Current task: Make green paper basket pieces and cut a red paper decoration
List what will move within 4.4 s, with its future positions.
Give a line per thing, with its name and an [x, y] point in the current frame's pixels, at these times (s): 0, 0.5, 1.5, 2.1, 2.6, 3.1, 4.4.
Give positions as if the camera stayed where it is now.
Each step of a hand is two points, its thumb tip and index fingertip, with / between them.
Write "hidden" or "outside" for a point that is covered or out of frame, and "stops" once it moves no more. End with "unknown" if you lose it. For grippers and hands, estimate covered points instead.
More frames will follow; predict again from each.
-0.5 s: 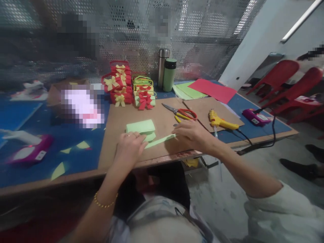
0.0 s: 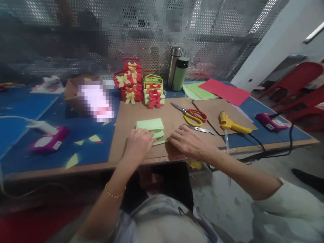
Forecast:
narrow green paper strip: [164, 141] [172, 136] [172, 132] stops
left hand: [154, 139]/[154, 136] [155, 141]/[156, 137] [155, 136]/[155, 136] [154, 137]/[161, 135] stops
right hand: [173, 141]/[174, 144] [187, 131]/[184, 135] [183, 127]/[182, 131] stops

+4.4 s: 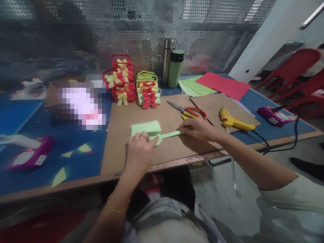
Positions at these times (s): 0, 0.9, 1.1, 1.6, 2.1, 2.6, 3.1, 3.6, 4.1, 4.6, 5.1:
folded green paper basket: [146, 130] [146, 130] [146, 130] [146, 130] [146, 130] [146, 130] [146, 130] [146, 129] [133, 133] [163, 214] [158, 237]
narrow green paper strip: [171, 134] [171, 134] [171, 134] [171, 134] [171, 134] [171, 134] [171, 133] [169, 131] [137, 61] [188, 136] [198, 176]
left hand: [151, 141]/[159, 139] [150, 141]/[157, 137] [150, 141]/[160, 135] [149, 141]/[158, 136] [149, 140]/[158, 138] [149, 141]/[156, 137] [160, 144]/[154, 138] [155, 137]/[156, 136] [127, 125]/[130, 123] [172, 206]/[167, 189] [166, 217]/[160, 212]
right hand: [181, 129]/[180, 133] [181, 129]/[179, 133] [181, 129]/[178, 132] [181, 130]/[179, 133] [181, 130]/[179, 134] [181, 129]/[181, 134] [183, 131]/[181, 134] [184, 128]/[184, 134] [229, 113]/[220, 109] [182, 185]/[177, 181] [165, 206]/[166, 209]

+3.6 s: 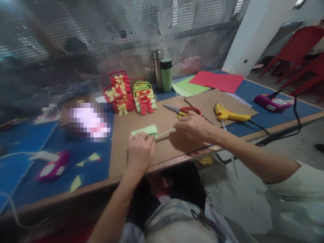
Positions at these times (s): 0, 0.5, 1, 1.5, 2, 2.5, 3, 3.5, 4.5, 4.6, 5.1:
folded green paper basket: [145, 133] [131, 139] [160, 208] [160, 233] [160, 233] [156, 229] [153, 211] [154, 210] [151, 201] [151, 200] [152, 204]
narrow green paper strip: [167, 132] [124, 81] [170, 133] [186, 168] outside outside outside outside outside outside outside
left hand: [153, 139]/[155, 139] [123, 132]/[126, 130] [164, 194]/[164, 183] [163, 207]/[160, 205] [151, 205]/[157, 188] [148, 201]/[155, 188] [146, 190]/[153, 181] [147, 187]/[153, 179] [148, 177]/[152, 171] stops
right hand: [179, 128]/[181, 133] [189, 111]/[178, 110] [171, 176]/[169, 174] [163, 198]/[165, 201] [158, 205]/[151, 205] [157, 209]/[148, 206] [156, 210]/[144, 203] [158, 207]/[145, 201] [157, 229]/[148, 230] [157, 228]/[148, 230] [162, 231]/[152, 236]

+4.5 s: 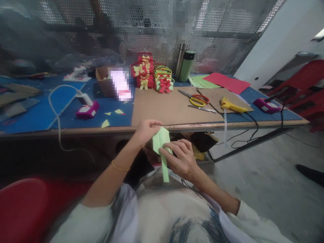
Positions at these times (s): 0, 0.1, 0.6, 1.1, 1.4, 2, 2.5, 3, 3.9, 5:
yellow hot glue gun: [231, 106] [231, 106] [231, 106] [231, 106] [231, 106] [231, 106] [231, 106] [231, 106] [231, 106] [222, 102]
folded green paper basket: [161, 141] [161, 141] [162, 142] [167, 153] [168, 154] [167, 157] [165, 150] [161, 142] [161, 122] [162, 120]
narrow green paper strip: [165, 165] [163, 165] [170, 164] [187, 134] [189, 134] [187, 136] [184, 129] [180, 120] hidden [179, 105]
left hand: [161, 128]/[164, 126] [161, 128]/[164, 126] [162, 128]/[164, 128] [166, 142]/[163, 143] [167, 143]/[163, 146] [173, 143]/[166, 148] [171, 138]/[164, 142] [168, 128]/[162, 132] [167, 113]/[165, 112] [163, 117]/[164, 116]
right hand: [165, 154]/[159, 151] [165, 154]/[160, 151] [169, 153]/[164, 152] [172, 137]/[174, 143] [171, 141]/[173, 143] [170, 141]/[172, 147] [187, 131]/[183, 136] [214, 118]/[211, 117] [177, 118]/[173, 117] [229, 98]/[220, 98]

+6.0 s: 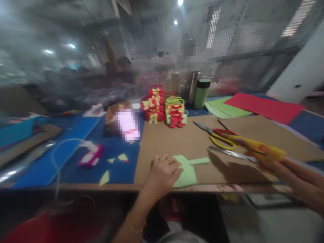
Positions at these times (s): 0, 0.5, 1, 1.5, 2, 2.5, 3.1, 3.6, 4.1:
yellow hot glue gun: [237, 156] [222, 164] [217, 166] [215, 163] [216, 161] [215, 160] [212, 159] hidden hidden

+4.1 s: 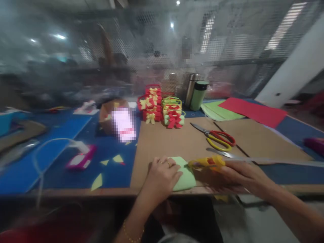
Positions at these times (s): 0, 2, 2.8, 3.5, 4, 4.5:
yellow hot glue gun: hidden [297, 146] [284, 140] [274, 141] stops
narrow green paper strip: [200, 159] [200, 159] [200, 159] [198, 159] [191, 161] [189, 165]

